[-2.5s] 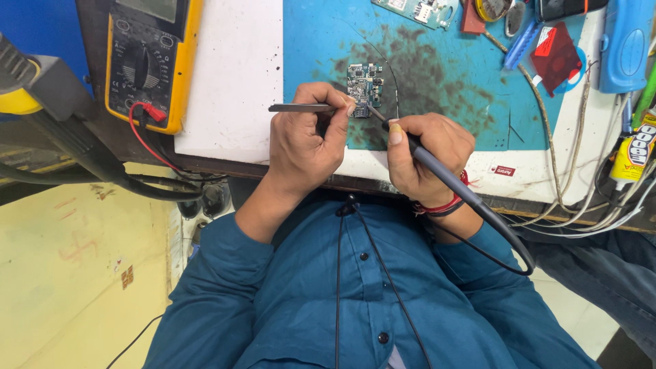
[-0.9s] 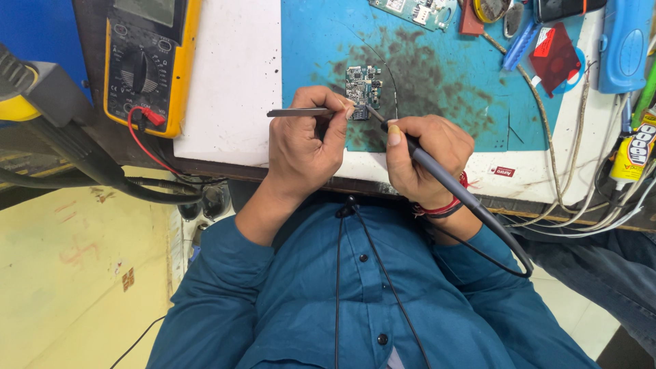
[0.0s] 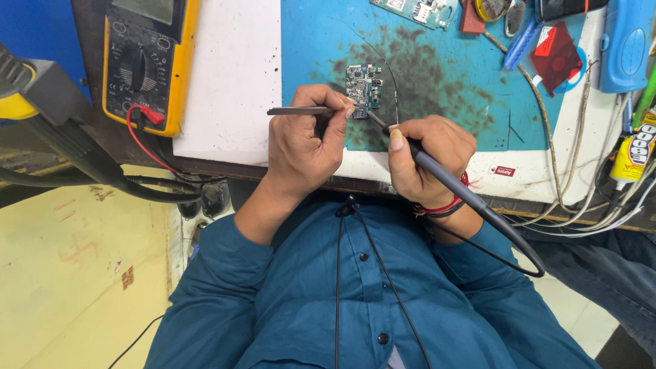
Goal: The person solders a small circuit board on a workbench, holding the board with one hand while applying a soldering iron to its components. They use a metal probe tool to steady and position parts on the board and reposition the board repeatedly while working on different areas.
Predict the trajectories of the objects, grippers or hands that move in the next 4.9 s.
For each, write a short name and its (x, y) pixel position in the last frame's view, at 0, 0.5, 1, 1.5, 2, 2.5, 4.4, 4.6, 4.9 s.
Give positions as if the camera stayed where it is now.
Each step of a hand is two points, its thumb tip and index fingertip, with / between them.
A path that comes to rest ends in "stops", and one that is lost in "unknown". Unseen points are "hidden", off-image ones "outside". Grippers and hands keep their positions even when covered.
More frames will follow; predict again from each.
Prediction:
grey soldering iron: (433, 166) (431, 166) (422, 156) (403, 143) (438, 165) (427, 167) (425, 171) (423, 165) (430, 150)
metal tweezers: (308, 111) (309, 110) (303, 111) (303, 111) (300, 112) (305, 109) hidden hidden (265, 96)
right hand: (395, 129)/(400, 135) (395, 131)/(401, 135) (390, 117)/(398, 95) (380, 116)/(404, 82) (397, 132)/(402, 125) (386, 132)/(394, 134) (388, 134)/(396, 131) (389, 128)/(403, 121) (397, 118)/(416, 106)

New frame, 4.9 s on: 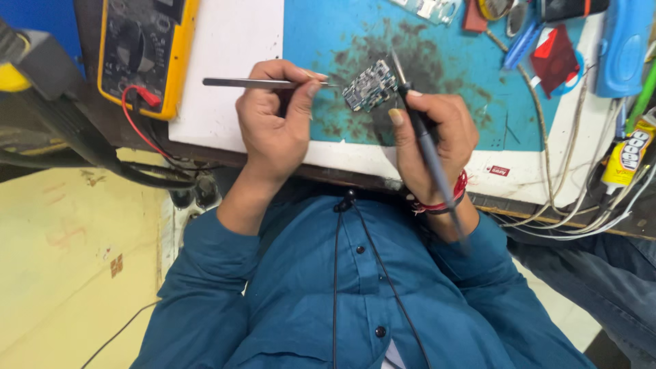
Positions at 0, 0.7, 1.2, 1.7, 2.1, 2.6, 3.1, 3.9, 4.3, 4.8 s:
small green circuit board: (370, 87) (369, 86) (370, 87) (369, 86) (369, 85) (369, 85) (368, 85) (361, 77) stops
grey soldering iron: (426, 146) (428, 154) (425, 157) (425, 156) (425, 156) (423, 156) (417, 157) (424, 147) (443, 154) (442, 156)
metal tweezers: (263, 83) (301, 93) (302, 96) (295, 94) stops
left hand: (314, 80)/(302, 76) (343, 98)/(332, 93) (344, 100)/(333, 95) (341, 97)/(330, 94) stops
right hand: (394, 112)/(414, 100) (388, 120)/(397, 128) (385, 122)/(395, 128) unknown

